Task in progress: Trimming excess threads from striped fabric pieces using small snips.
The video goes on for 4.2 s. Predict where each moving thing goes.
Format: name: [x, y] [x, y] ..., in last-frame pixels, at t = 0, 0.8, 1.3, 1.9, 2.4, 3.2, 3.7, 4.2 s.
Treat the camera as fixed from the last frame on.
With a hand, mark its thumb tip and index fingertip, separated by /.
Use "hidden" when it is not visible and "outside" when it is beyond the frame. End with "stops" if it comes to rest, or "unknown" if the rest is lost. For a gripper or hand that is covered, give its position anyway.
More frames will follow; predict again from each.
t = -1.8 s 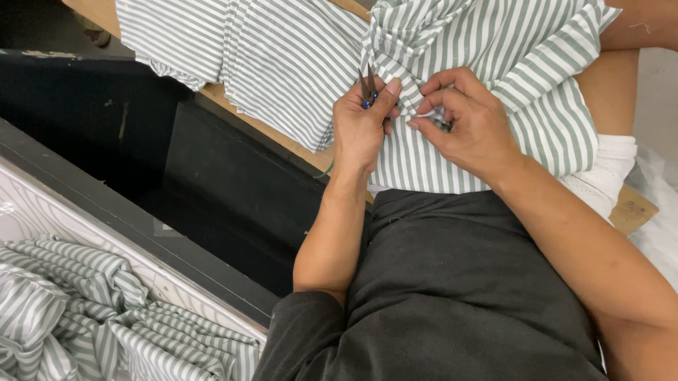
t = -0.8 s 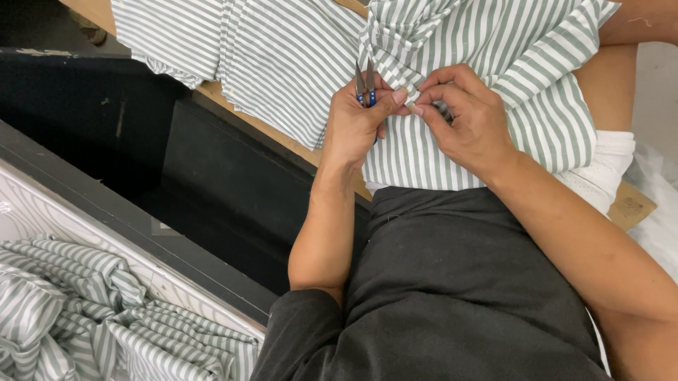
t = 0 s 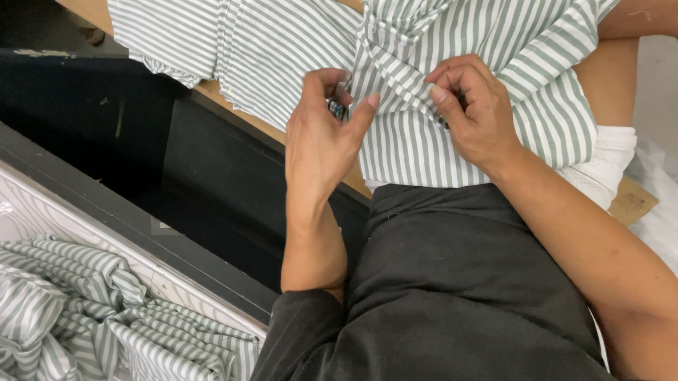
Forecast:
small blue-handled thread snips: [337, 106] [332, 84] [329, 70] hidden hidden hidden [320, 87] [291, 101]
green-and-white striped fabric bundle: [475, 90] [483, 87] [473, 81] [455, 106] [303, 47] outside [153, 26] [153, 26]
left hand: [379, 102]/[352, 84] [413, 116]/[404, 117] [376, 73]/[332, 36] [365, 121]/[367, 75] unknown

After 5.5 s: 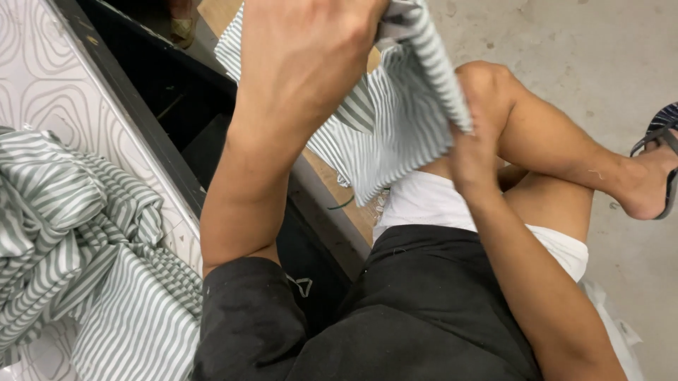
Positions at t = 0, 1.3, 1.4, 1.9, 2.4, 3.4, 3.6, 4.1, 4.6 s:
small blue-handled thread snips: hidden [409, 127] [404, 130] [439, 135] [481, 142] [480, 132] [482, 151] hidden hidden
green-and-white striped fabric bundle: [408, 111] [510, 171] [511, 172] [503, 162] [521, 158] stops
right hand: [459, 90]/[471, 99] [503, 156]/[506, 141] [469, 137]/[476, 126] [512, 172]/[516, 171] [523, 165]/[520, 160] [509, 149]/[502, 151] [508, 151]/[502, 151] [505, 155]/[503, 158] [504, 155]/[503, 159]

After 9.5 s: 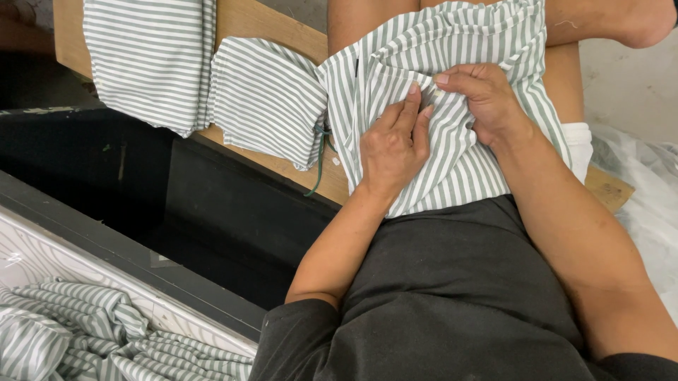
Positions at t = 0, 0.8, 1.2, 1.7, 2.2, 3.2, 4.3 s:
small blue-handled thread snips: hidden hidden hidden hidden [390, 107] [413, 121] [421, 125]
left hand: [428, 110]/[416, 87] [427, 112]/[415, 88] [427, 112]/[414, 89] [427, 110]/[414, 86] [413, 93]/[393, 51] [435, 110]/[420, 79] [440, 113]/[427, 84]
right hand: [435, 78]/[438, 83] [435, 79]/[437, 85] [435, 80]/[436, 85] [434, 79]/[436, 85] [430, 84]/[426, 89] [447, 77]/[445, 87] [448, 72]/[461, 95]

